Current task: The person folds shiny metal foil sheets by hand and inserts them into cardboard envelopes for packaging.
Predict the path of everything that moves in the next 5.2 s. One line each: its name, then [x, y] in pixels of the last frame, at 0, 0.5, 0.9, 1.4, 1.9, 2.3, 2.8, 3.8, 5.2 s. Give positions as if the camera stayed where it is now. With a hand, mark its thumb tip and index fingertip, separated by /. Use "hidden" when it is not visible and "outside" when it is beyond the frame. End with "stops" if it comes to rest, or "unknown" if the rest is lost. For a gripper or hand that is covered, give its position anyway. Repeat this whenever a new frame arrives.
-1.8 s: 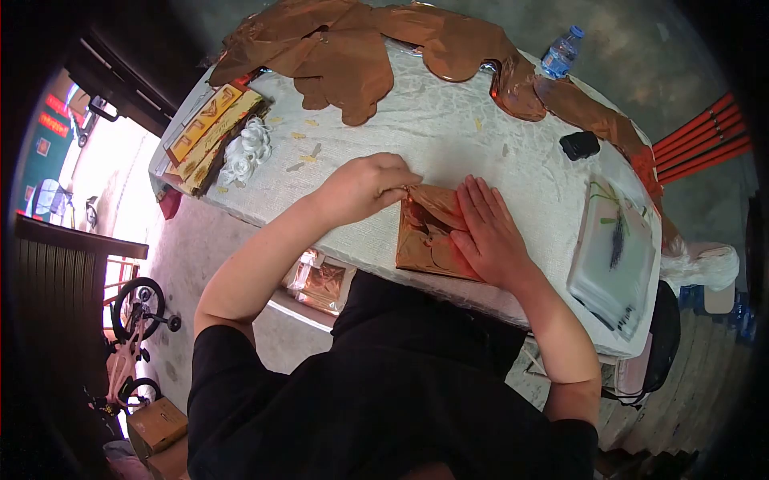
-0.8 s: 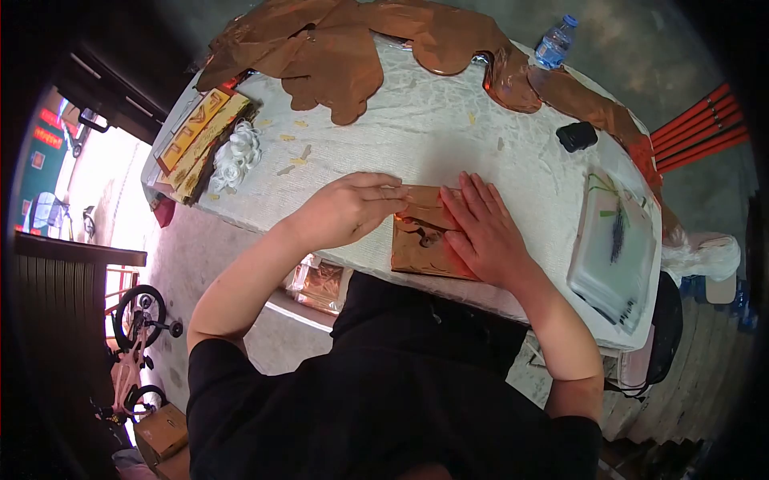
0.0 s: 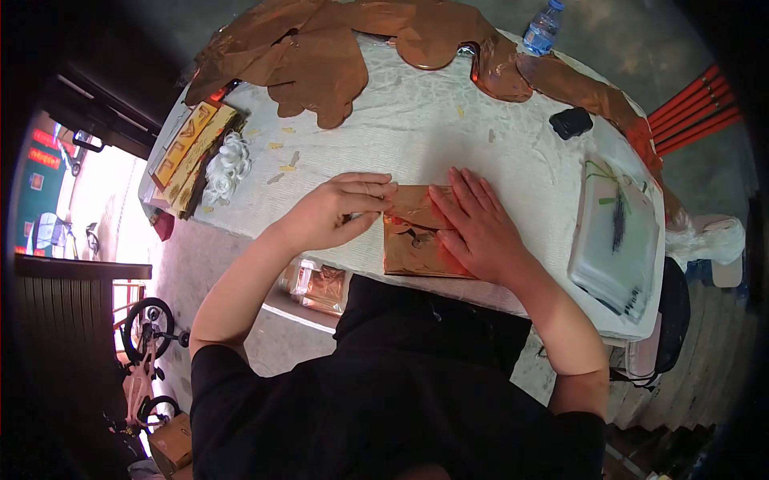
folded shiny copper foil sheet: [427, 232] [431, 232] [439, 232] [454, 235] [446, 237] [441, 233] [441, 226] [441, 211] [448, 208]
left hand: [372, 217]/[389, 208] [397, 220]/[411, 200] [431, 264]/[442, 191] [432, 262]/[447, 191] [435, 251]/[439, 182] [423, 203]/[427, 187] [425, 192]/[426, 177] [414, 211]/[434, 189] [426, 216]/[440, 194]
right hand: [446, 230]/[435, 187] [445, 231]/[436, 188] [445, 229]/[452, 179] [504, 215]/[500, 198] [486, 201]/[482, 190] [490, 187]/[486, 180] [482, 196]/[485, 191] [479, 188]/[487, 186] [495, 236]/[488, 216]

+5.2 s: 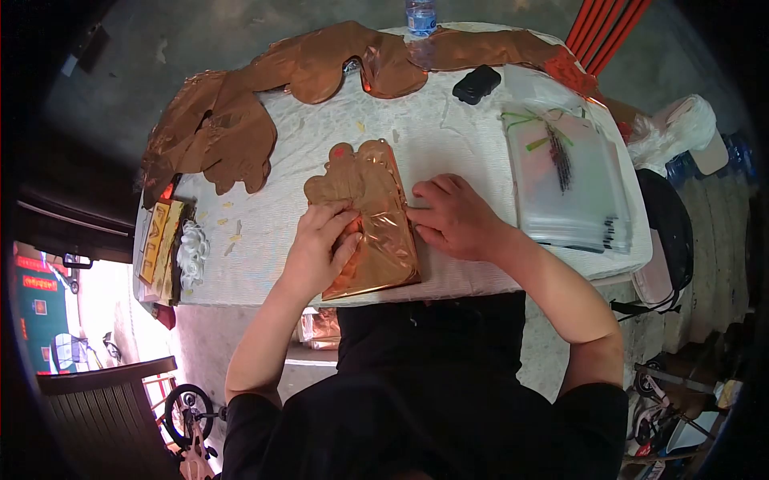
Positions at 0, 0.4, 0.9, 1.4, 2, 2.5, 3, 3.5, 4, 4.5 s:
right hand: [425, 228]/[410, 213] [421, 229]/[410, 206] [419, 230]/[410, 208] [394, 197]/[408, 194] [397, 197]/[403, 186] [398, 196]/[404, 185] [399, 195]/[404, 186] [400, 194]/[403, 185] [399, 198]/[403, 184] [397, 197]/[400, 175]

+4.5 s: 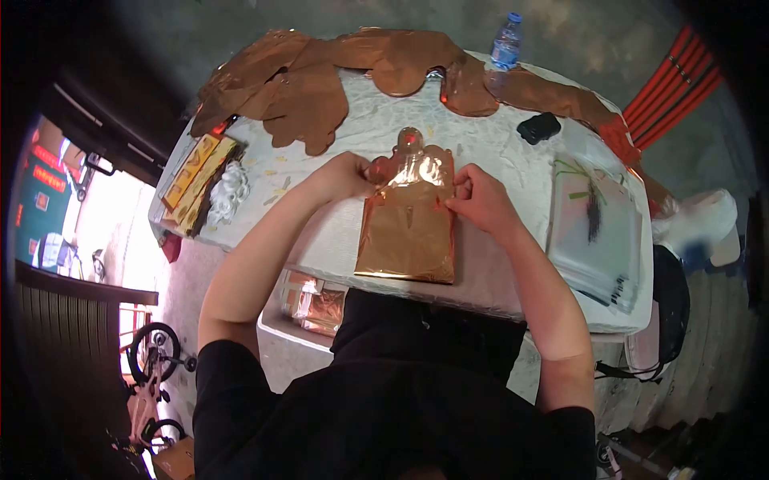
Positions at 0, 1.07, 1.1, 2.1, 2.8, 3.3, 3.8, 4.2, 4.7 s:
folded shiny copper foil sheet: [408, 214] [410, 220] [411, 220] [413, 246] [413, 248] [399, 249] stops
left hand: [369, 196]/[367, 190] [371, 200]/[372, 193] [370, 201]/[372, 193] [364, 215]/[362, 208] [376, 265]/[385, 242] [378, 268]/[387, 244] [360, 279]/[376, 251] [347, 220]/[358, 211] [354, 237]/[369, 225]
right hand: [448, 204]/[456, 185] [444, 205]/[445, 190] [444, 204]/[446, 189] [457, 220]/[453, 214] [458, 227]/[457, 225] [412, 247]/[408, 208] [405, 259]/[406, 206] stops

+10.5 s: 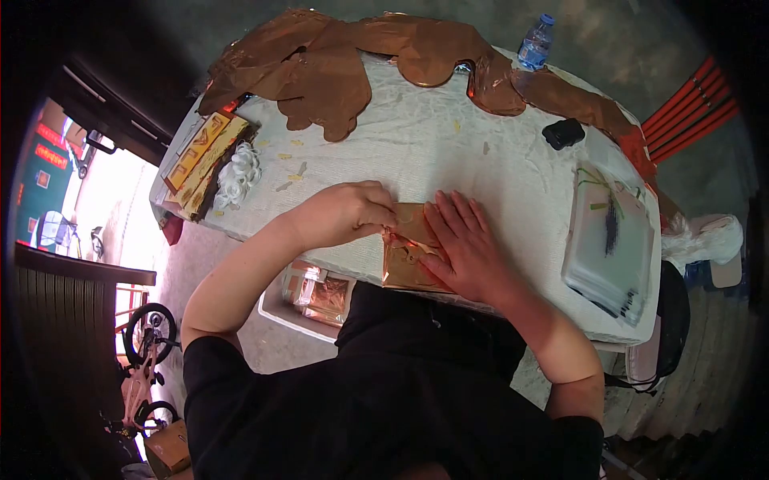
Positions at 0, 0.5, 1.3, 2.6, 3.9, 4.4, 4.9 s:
folded shiny copper foil sheet: [425, 247] [426, 248] [425, 248] [425, 248] [424, 247] [424, 267] [429, 269]
left hand: [382, 233]/[390, 225] [382, 234]/[387, 226] [387, 236]/[394, 228] [386, 232]/[387, 224] [376, 266]/[400, 231] [379, 289]/[393, 258] [373, 273]/[387, 260]
right hand: [422, 256]/[432, 206] [423, 257]/[432, 206] [424, 256]/[432, 208] [426, 255]/[432, 206] [425, 259]/[422, 209] [423, 281]/[417, 230] [459, 285]/[446, 219]

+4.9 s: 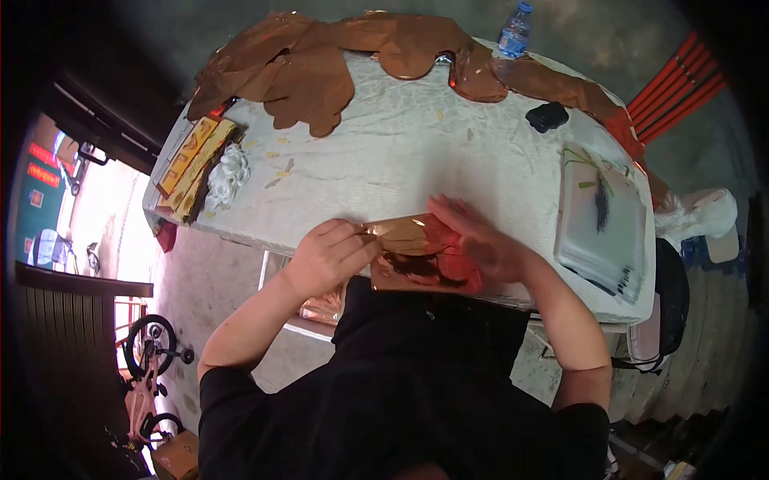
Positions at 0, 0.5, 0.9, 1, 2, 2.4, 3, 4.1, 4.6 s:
folded shiny copper foil sheet: [418, 253] [434, 181] [439, 144] [441, 136] [464, 140] [471, 140] [467, 145] stops
left hand: [363, 261]/[376, 247] [391, 196]/[387, 211] [400, 171]/[400, 186] [403, 164]/[405, 179] [440, 177]/[441, 176] [431, 174]/[437, 180] [203, 170]/[194, 162] [188, 152]/[182, 153] [200, 154]/[197, 155]
right hand: [449, 267]/[433, 204] [476, 185]/[463, 162] [511, 151]/[480, 143] [506, 154]/[477, 146] [483, 168]/[475, 159] [483, 169]/[477, 161] [482, 172]/[483, 172] [480, 179]/[478, 171] [479, 179]/[475, 168]

